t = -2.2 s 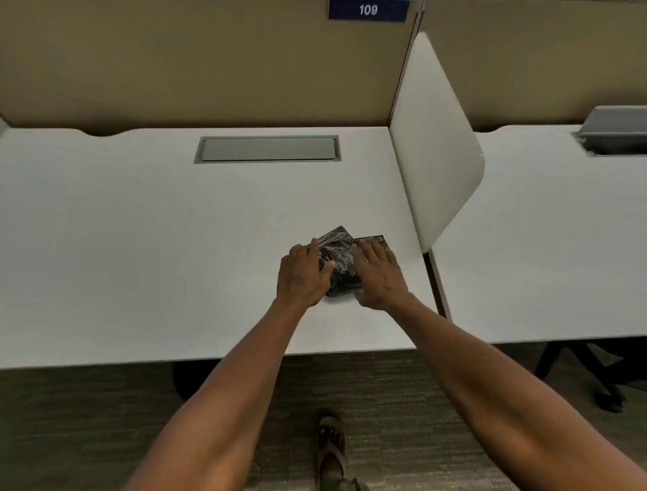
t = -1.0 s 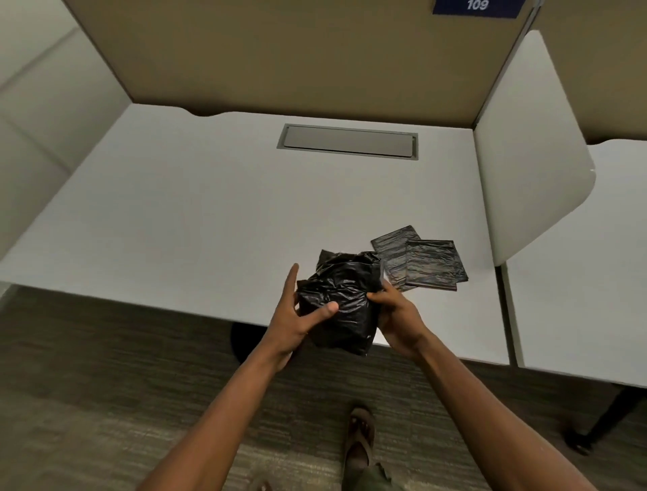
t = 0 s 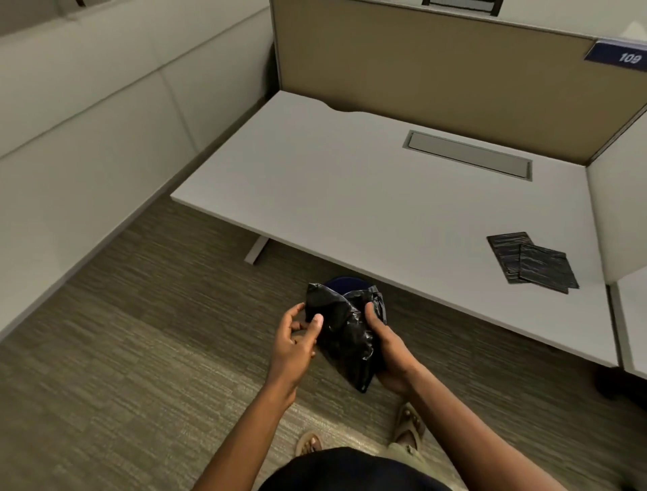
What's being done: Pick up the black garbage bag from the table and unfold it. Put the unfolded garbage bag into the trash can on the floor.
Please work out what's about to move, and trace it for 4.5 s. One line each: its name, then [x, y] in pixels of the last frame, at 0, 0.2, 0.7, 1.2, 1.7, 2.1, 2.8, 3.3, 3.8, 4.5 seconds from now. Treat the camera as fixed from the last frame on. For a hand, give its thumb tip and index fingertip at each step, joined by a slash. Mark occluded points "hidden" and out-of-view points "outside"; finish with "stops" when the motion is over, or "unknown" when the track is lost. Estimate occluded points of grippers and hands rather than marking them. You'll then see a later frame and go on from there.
black garbage bag: [347, 330] [343, 350] [358, 353] [391, 352] [438, 300] [420, 320] [411, 331] [417, 331] [416, 350] [419, 381]
left hand: [318, 313]/[306, 302] [304, 309]/[314, 319] [298, 324]/[298, 319] [355, 312]/[338, 311] [425, 307]/[427, 305] [339, 291]/[358, 272] [371, 326]/[352, 290] [350, 335]/[357, 318] [367, 302]/[366, 311] [337, 311]/[327, 277]
right hand: [366, 304]/[342, 310] [359, 315]/[341, 323] [418, 320]/[380, 326] [460, 359]/[439, 363] [436, 302]/[430, 297] [457, 286]/[449, 310] [443, 298]/[452, 311] [469, 298]/[469, 306] [436, 325]/[440, 311] [395, 371]/[383, 353]

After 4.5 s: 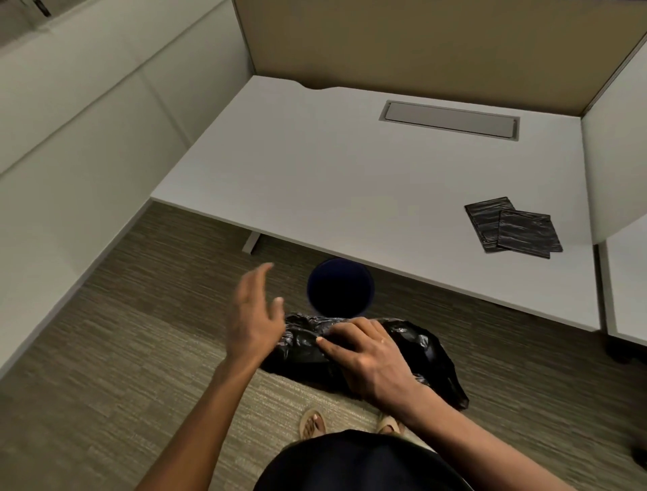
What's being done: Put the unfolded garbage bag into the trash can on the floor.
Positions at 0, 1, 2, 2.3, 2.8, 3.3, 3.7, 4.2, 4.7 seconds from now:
black garbage bag: [349, 359] [352, 368] [354, 350] [357, 358] [359, 358] [331, 313] [322, 289] [333, 314] [336, 300]
left hand: [281, 296]/[269, 264] [314, 298]/[324, 287] [285, 341]/[287, 323] [296, 381]/[303, 367] [295, 325]/[301, 330] [267, 279]/[276, 275] [282, 297]/[287, 286] [290, 307]/[292, 303] [296, 283]/[297, 293]
right hand: [329, 351]/[320, 334] [399, 364]/[393, 328] [403, 311]/[397, 297] [407, 358]/[406, 364] [397, 286]/[390, 306] [383, 263]/[370, 277] [360, 277]/[350, 289] [367, 292]/[362, 301] [356, 267]/[360, 271]

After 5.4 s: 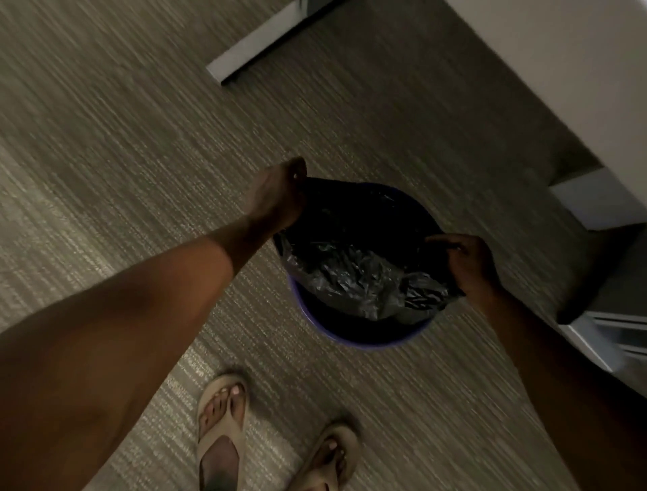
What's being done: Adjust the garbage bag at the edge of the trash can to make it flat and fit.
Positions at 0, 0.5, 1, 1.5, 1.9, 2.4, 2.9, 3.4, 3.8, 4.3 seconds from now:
left hand: [293, 188]/[301, 184] [323, 197]/[339, 175] [324, 186]/[325, 206] [332, 241]/[323, 210] [323, 311]/[322, 285] [291, 342]/[307, 324] [295, 296]/[299, 294] [305, 349]/[313, 335] [278, 308]/[294, 308] [313, 241]/[300, 223]
right hand: [443, 253]/[423, 244] [447, 215]/[438, 196] [434, 201]/[433, 242] [424, 260]/[440, 235] [434, 323]/[437, 303] [426, 345]/[418, 332] [434, 309]/[431, 310] [414, 344]/[423, 335] [423, 323]/[423, 313] [451, 297]/[445, 289]

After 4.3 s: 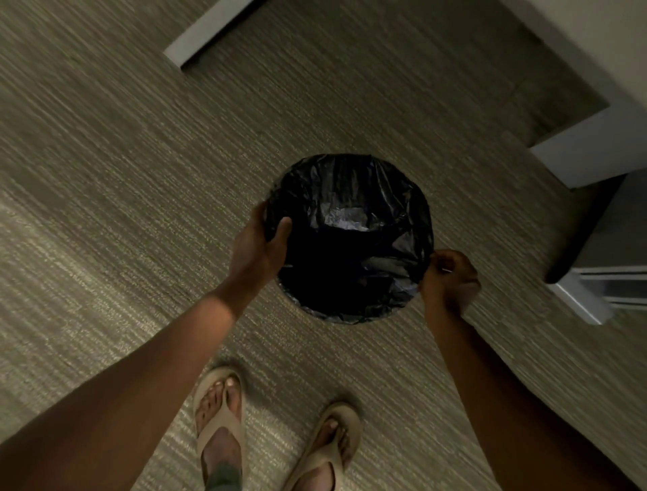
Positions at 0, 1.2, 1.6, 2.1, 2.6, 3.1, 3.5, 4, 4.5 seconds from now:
black garbage bag: [350, 238] [353, 235] [353, 238] [350, 235] [349, 238] [350, 238] [334, 222] [228, 141] [228, 126]
round blue trash can: [350, 240] [350, 240] [350, 240] [350, 240] [350, 240] [341, 237] [316, 219] [183, 131] [187, 113]
right hand: [436, 264]/[429, 257] [355, 292]/[380, 275] [346, 282]/[371, 272] [365, 238]/[388, 192] [416, 195]/[441, 188] [395, 311]/[400, 296] [377, 289]/[383, 275] [284, 209]/[290, 196] [284, 184]/[292, 175]

